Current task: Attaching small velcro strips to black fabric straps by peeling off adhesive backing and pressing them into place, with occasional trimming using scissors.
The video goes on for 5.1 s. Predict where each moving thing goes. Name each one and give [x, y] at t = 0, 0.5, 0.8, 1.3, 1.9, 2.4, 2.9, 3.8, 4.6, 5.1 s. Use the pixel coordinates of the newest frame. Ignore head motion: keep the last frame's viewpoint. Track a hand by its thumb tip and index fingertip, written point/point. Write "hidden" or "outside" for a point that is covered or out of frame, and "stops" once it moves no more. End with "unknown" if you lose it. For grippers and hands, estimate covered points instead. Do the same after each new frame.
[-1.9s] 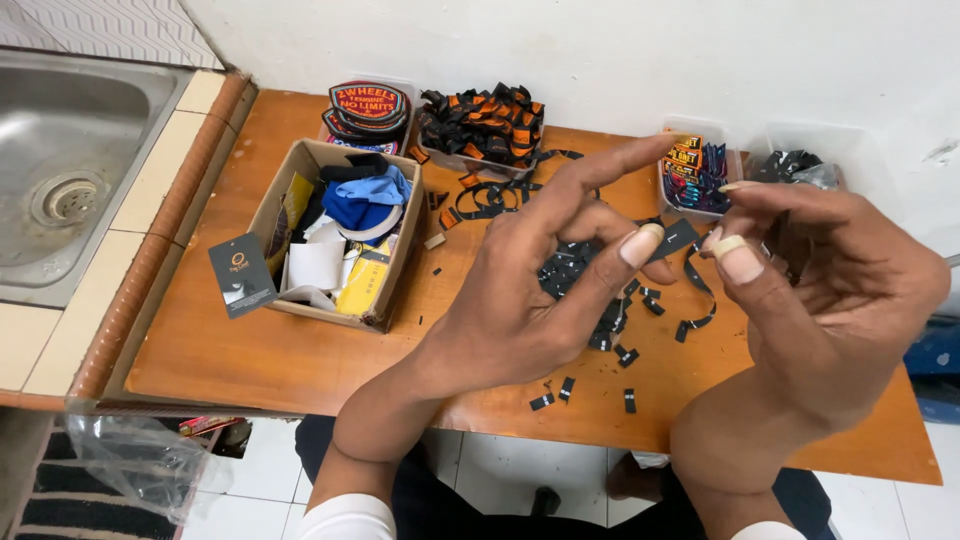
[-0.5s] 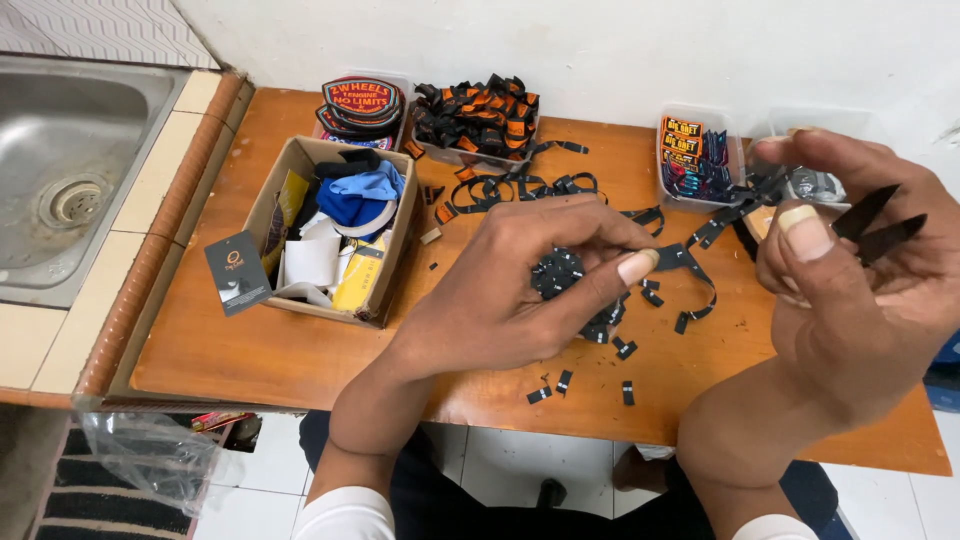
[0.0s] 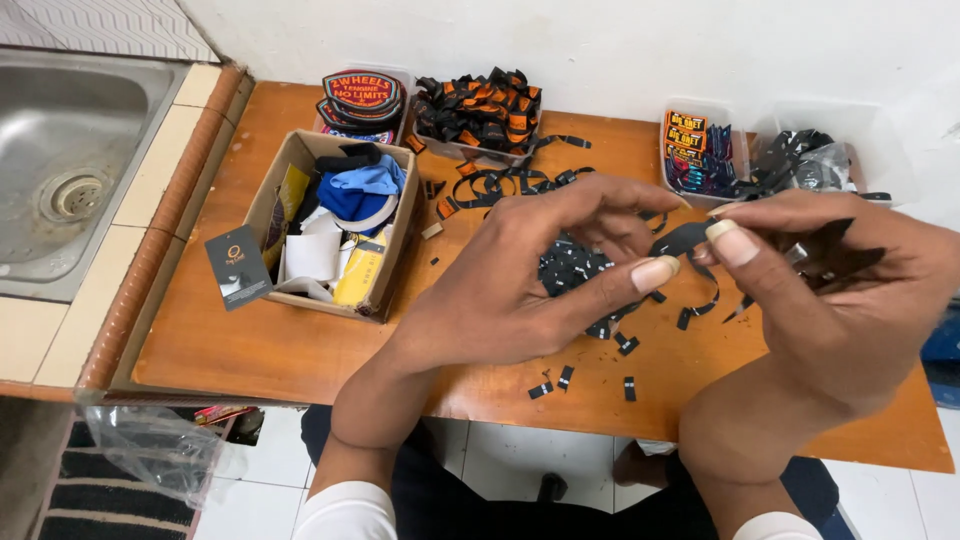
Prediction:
black thread snips: [822, 258] [767, 249] [744, 245] [718, 240] [600, 321] [636, 322] [655, 331] [836, 329] hidden hidden
loose black label strip: [690, 237] [710, 235] [708, 238] [744, 200] [717, 223] stops
roll of black label ribbon: hidden [460, 334] [461, 329] [483, 320] [508, 323] [570, 302] [633, 292] [435, 235] [438, 314] [449, 323]
long black ribbon with white marks: hidden hidden hidden hidden hidden [565, 364] [569, 364] [595, 309] [681, 272] [703, 277]
left hand: [659, 274]/[678, 203] [480, 319]/[488, 276] [473, 350]/[461, 293] [495, 336]/[478, 299] [531, 347]/[508, 295] [574, 328]/[571, 272] [637, 317]/[626, 259] [448, 255]/[413, 204] [453, 328]/[429, 294] [459, 327]/[429, 288]
right hand: [726, 223]/[734, 214] [803, 182]/[793, 177] [782, 170]/[783, 165] [676, 225]/[689, 247] [547, 327]/[541, 288] [566, 335]/[560, 318] [591, 321]/[624, 344] [764, 350]/[741, 327] unknown

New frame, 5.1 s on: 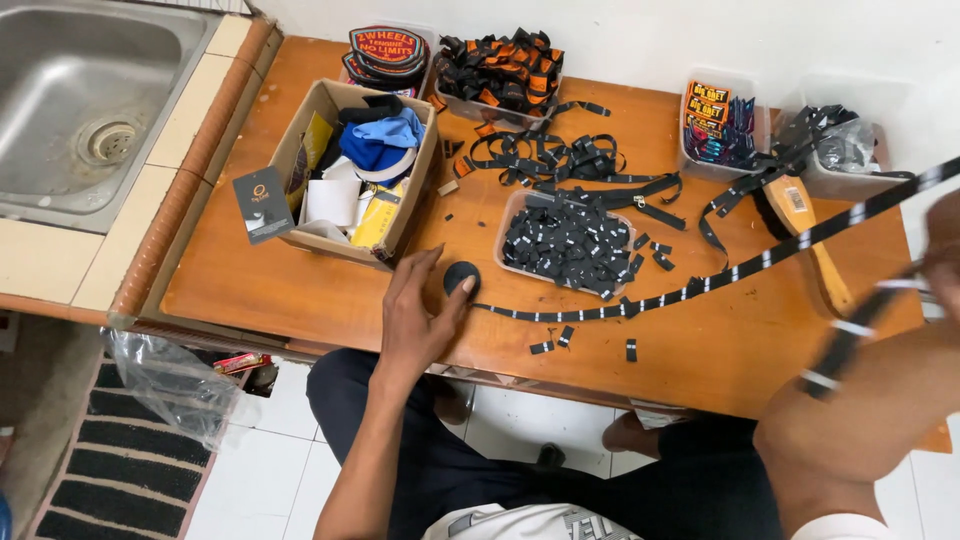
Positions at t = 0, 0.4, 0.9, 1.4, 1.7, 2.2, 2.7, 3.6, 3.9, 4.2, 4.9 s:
black thread snips: hidden [901, 178] [902, 184] [808, 199] [792, 225] [793, 168] [784, 189] [682, 296] [849, 204] [833, 172] [835, 191]
roll of black label ribbon: [461, 279] [465, 273] [474, 263] [489, 244] [489, 244] [489, 244] hidden hidden hidden hidden hidden
long black ribbon with white marks: [713, 241] [744, 236] [737, 191] [667, 183] [674, 156] [670, 168] [685, 154] [652, 163] [700, 126] [709, 193] [737, 152]
left hand: [470, 283]/[443, 245] [624, 244]/[628, 207] [721, 214]/[712, 215] [657, 92]/[679, 74] [653, 67]/[687, 48] [667, 75]/[641, 117] [714, 92]/[680, 183] [682, 63]/[706, 82] [712, 157]/[669, 201] [708, 212]/[671, 237] [715, 178]/[715, 180]

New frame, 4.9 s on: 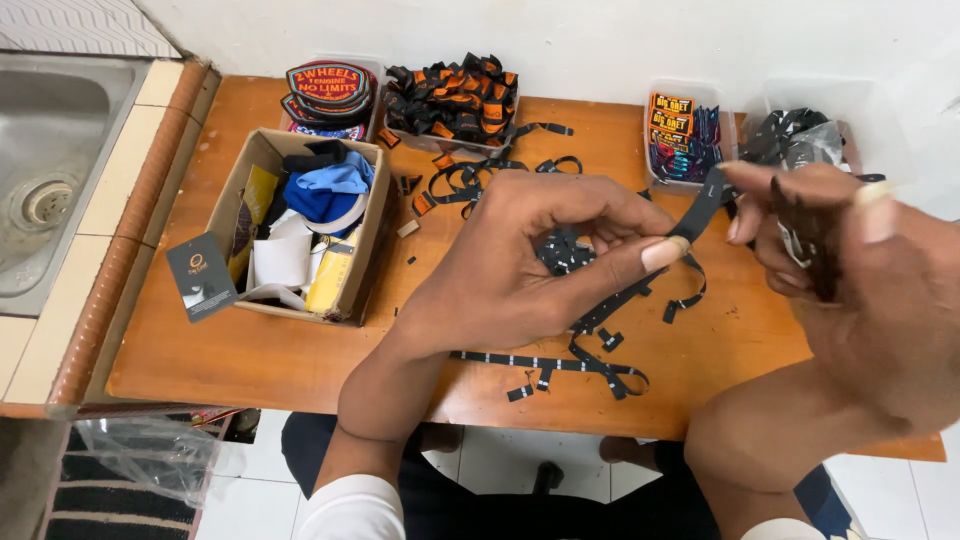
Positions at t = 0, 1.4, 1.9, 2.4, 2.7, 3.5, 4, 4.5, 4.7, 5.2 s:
black thread snips: [807, 240] [745, 272] [723, 261] [719, 261] [713, 262] [787, 249] [767, 261] [799, 234] [797, 215] [770, 251]
long black ribbon with white marks: [693, 222] [707, 238] [702, 241] [700, 243] [697, 250] [690, 243] [676, 252] [689, 242] [690, 237] [683, 249]
left hand: [672, 253]/[673, 248] [682, 267]/[691, 254] [685, 265]/[691, 259] [686, 266]/[683, 267] [688, 271]/[684, 274] [681, 263]/[683, 240] [676, 264]/[676, 256] stops
right hand: [875, 201]/[739, 163] [767, 253]/[723, 262] [744, 243]/[713, 273] [739, 242]/[711, 275] [734, 245]/[716, 278] [741, 240]/[729, 228] [693, 225]/[712, 249] [735, 202]/[745, 224] [764, 218]/[744, 183] [701, 217]/[723, 236]

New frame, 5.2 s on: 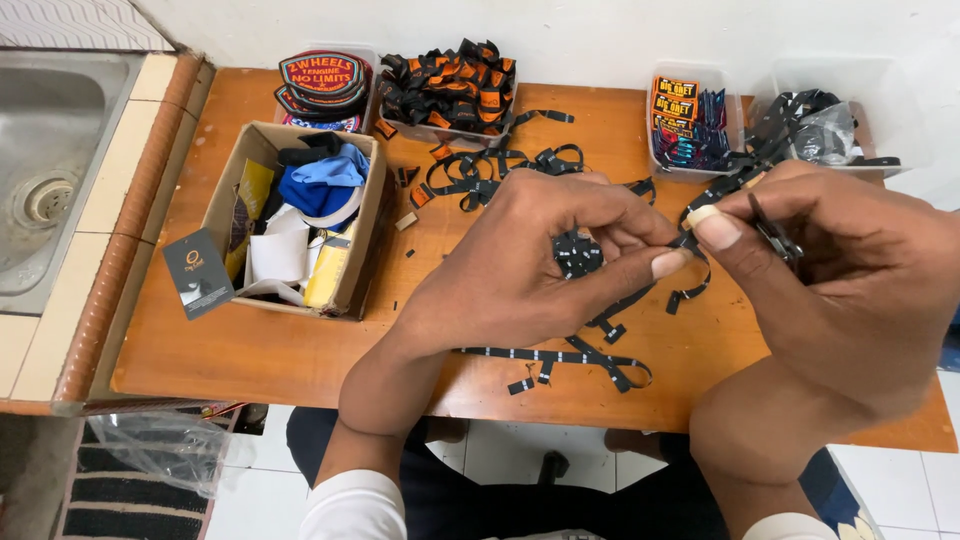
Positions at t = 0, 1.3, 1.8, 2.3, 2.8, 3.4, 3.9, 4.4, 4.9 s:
black thread snips: [777, 240] [721, 217] [714, 218] [713, 219] [713, 218] [715, 214] [717, 217] [707, 223] [729, 208]
long black ribbon with white marks: [684, 240] [681, 214] stops
left hand: [678, 257]/[675, 253] [671, 234]/[667, 238] [674, 239]/[671, 245] [672, 237]/[670, 242] [673, 237]/[668, 243] [673, 238]/[670, 244] [673, 238]/[671, 238] [675, 247]/[673, 246] [670, 248]/[669, 245]
right hand: [704, 205]/[727, 225] [745, 207]/[726, 180] [742, 205]/[723, 191] [741, 206]/[721, 190] [740, 205]/[722, 190] [740, 195]/[721, 194] [749, 197]/[719, 178] [736, 203]/[714, 192] [769, 193]/[724, 174]

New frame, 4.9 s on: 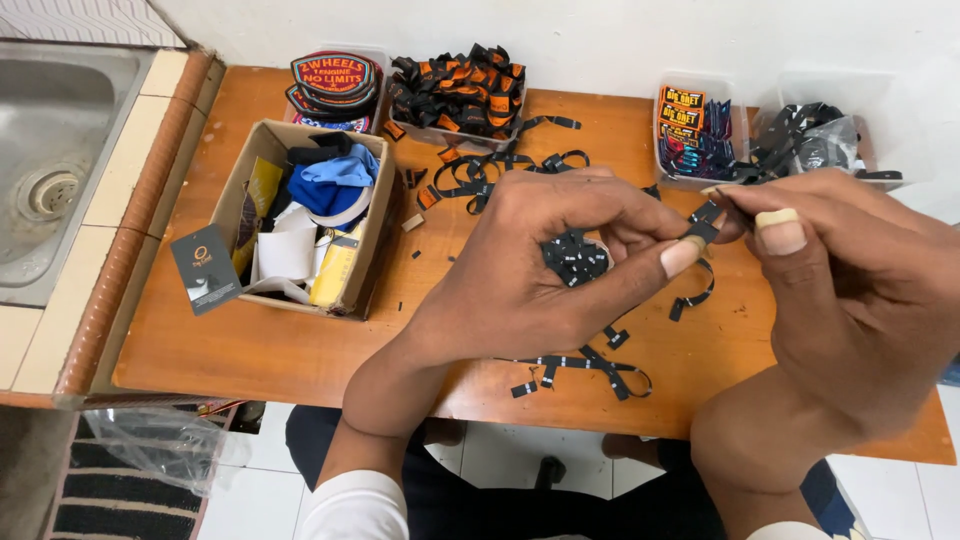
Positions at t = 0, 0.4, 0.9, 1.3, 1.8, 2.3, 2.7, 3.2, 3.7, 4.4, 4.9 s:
black thread snips: [741, 216] [777, 264] [787, 247] [793, 208] [729, 229] [725, 229] [730, 221] [728, 234] [723, 245] [796, 252] [817, 227]
long black ribbon with white marks: [702, 224] [691, 248] [700, 239] [710, 219] [704, 225] [702, 228] [703, 225] [708, 237] [714, 250] [704, 242] [717, 218]
left hand: [686, 253]/[684, 251] [695, 257]/[684, 268] [696, 254]/[683, 260] [693, 247]/[684, 252] [691, 246]/[682, 248] [693, 249]/[683, 251] [691, 247]/[682, 253] [699, 257]/[687, 269] [707, 270]/[693, 278] [701, 270]/[685, 270] [690, 252]/[689, 247]
right hand: [782, 201]/[736, 183] [705, 226]/[723, 238] [723, 204]/[743, 240] [800, 214]/[761, 175] [754, 223]/[735, 191] [751, 214]/[733, 202] [759, 215]/[737, 208] [750, 226]/[725, 202] [750, 226]/[725, 223] [733, 214]/[756, 240] [851, 195]/[779, 155]

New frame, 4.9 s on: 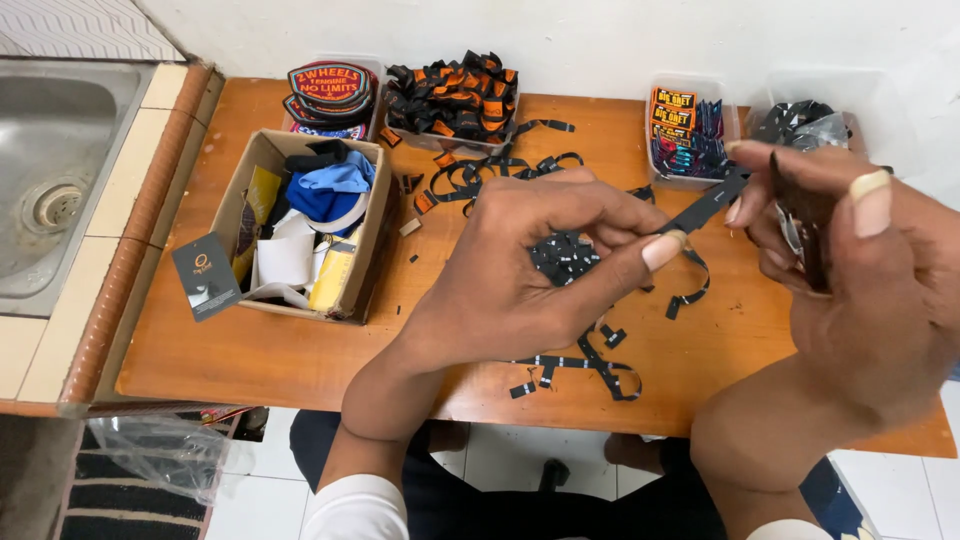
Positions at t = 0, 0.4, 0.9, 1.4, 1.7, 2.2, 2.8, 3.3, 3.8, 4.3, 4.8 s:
black thread snips: [798, 222] [711, 237] [703, 235] [697, 234] [728, 223] [760, 238] [817, 216] [807, 209] [735, 208] [734, 212] [741, 207]
long black ribbon with white marks: [696, 214] [699, 215] [695, 217] [687, 220] [683, 224] [675, 228] [694, 227] [698, 218] stops
left hand: [670, 248]/[671, 243] [677, 246]/[689, 234] [674, 248]/[689, 247] [674, 252]/[683, 251] [671, 246]/[679, 246] [676, 255]/[680, 182] [680, 268]/[672, 253] [675, 255]/[675, 247] [671, 248]/[668, 242] stops
right hand: [828, 191]/[760, 154] [741, 219]/[757, 292] [727, 209]/[735, 279] [721, 211]/[705, 252] [760, 197]/[724, 227] [698, 226]/[705, 215] [757, 186]/[760, 214] [820, 190]/[769, 172] [753, 209]/[737, 173] [752, 214]/[737, 180] [763, 198]/[742, 180]

